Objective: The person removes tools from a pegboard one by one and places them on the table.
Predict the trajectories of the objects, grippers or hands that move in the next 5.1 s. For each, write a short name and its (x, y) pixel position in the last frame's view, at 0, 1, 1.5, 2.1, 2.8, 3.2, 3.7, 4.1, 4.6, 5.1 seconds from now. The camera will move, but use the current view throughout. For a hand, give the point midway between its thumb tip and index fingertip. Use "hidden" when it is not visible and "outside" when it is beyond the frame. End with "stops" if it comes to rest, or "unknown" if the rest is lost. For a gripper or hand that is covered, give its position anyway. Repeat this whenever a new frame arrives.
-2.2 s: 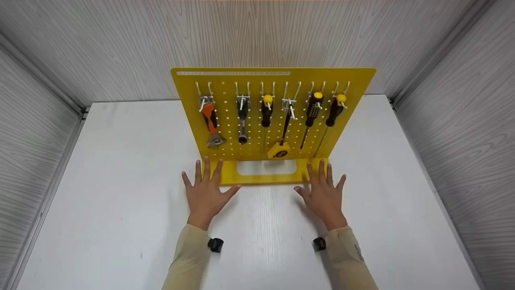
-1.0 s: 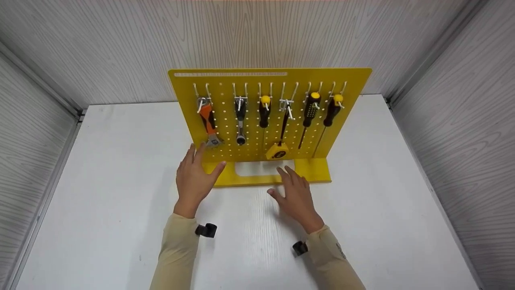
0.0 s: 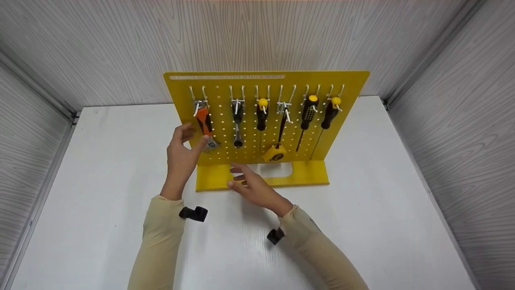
orange-handled adjustable wrench: (206, 127) (205, 126) (205, 126) (206, 128) (207, 131) (208, 135) (209, 139) (211, 141) (210, 144) (209, 147)
left hand: (198, 127) (202, 121) (203, 122) (203, 121) (203, 124) (203, 127) (204, 129) (206, 132) (205, 135) (203, 137)
right hand: (226, 169) (215, 155) (213, 150) (213, 144) (214, 149) (216, 155) (215, 160) (216, 165) (217, 167) (217, 169)

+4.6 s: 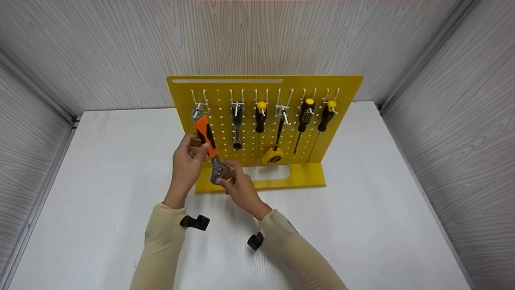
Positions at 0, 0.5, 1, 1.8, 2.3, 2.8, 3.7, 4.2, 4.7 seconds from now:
orange-handled adjustable wrench: (209, 146) (209, 148) (209, 150) (210, 160) (210, 172) (211, 185) (220, 199) (225, 204) (228, 206)
left hand: (205, 136) (203, 139) (204, 142) (203, 151) (202, 165) (198, 177) (201, 193) (204, 200) (205, 206)
right hand: (216, 168) (216, 170) (217, 173) (223, 180) (229, 189) (233, 197) (246, 200) (250, 201) (252, 201)

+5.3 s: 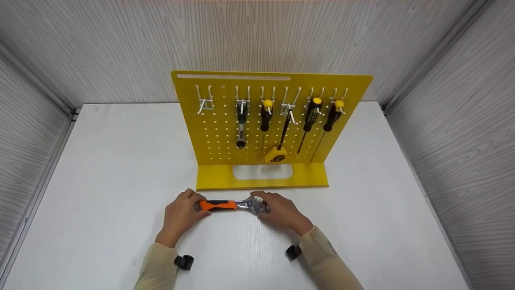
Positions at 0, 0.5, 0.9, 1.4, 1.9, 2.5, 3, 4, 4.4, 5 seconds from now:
left hand: (205, 204) (205, 203) (206, 202) (206, 202) (204, 201) (202, 200) (195, 192) (209, 149) (221, 138) (232, 126)
right hand: (252, 201) (253, 201) (252, 201) (253, 201) (253, 201) (253, 201) (254, 198) (250, 167) (243, 157) (243, 146)

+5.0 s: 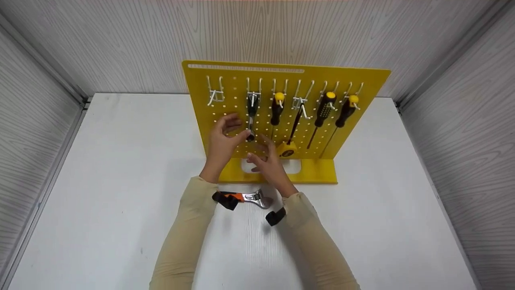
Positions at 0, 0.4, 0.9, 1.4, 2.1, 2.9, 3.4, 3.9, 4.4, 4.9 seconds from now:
dark-handled ratchet wrench: (251, 118) (252, 117) (252, 118) (252, 122) (252, 126) (251, 130) (258, 134) (258, 141) (256, 158) (250, 169)
left hand: (242, 119) (249, 117) (249, 116) (250, 116) (251, 121) (250, 124) (256, 128) (256, 135) (255, 150) (246, 162)
right hand: (252, 140) (251, 136) (250, 137) (250, 143) (250, 146) (249, 150) (252, 153) (254, 160) (256, 174) (256, 183)

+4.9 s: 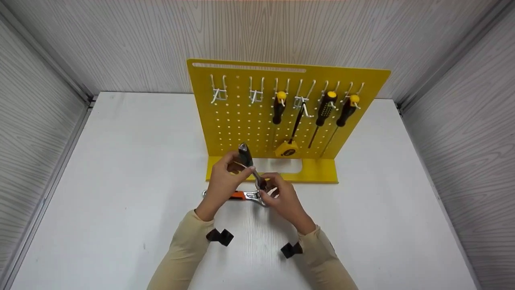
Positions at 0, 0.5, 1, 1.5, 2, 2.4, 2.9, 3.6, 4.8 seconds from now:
dark-handled ratchet wrench: (252, 168) (243, 180) (237, 191) (227, 197) (225, 200) (225, 205) (225, 212) stops
left hand: (248, 159) (237, 174) (228, 185) (217, 192) (214, 195) (211, 200) (209, 210) (210, 210) (206, 208)
right hand: (257, 181) (256, 187) (253, 192) (246, 198) (245, 202) (246, 207) stops

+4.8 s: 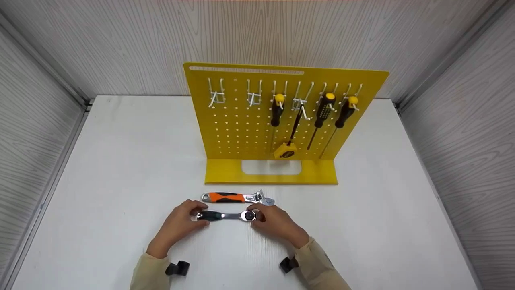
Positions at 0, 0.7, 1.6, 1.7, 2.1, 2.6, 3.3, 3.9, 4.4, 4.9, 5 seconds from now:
black screwdriver with yellow cap: (274, 125) (274, 125) (274, 125) (274, 125) (274, 125) (274, 125) (271, 128) (272, 131) (274, 133) stops
left hand: (205, 212) (199, 194) (226, 153) (232, 149) (251, 132) (261, 120) (269, 115) (273, 119) (275, 122) stops
right hand: (248, 213) (267, 192) (271, 158) (271, 155) (267, 149) (269, 141) (264, 143) (263, 154) (262, 162) stops

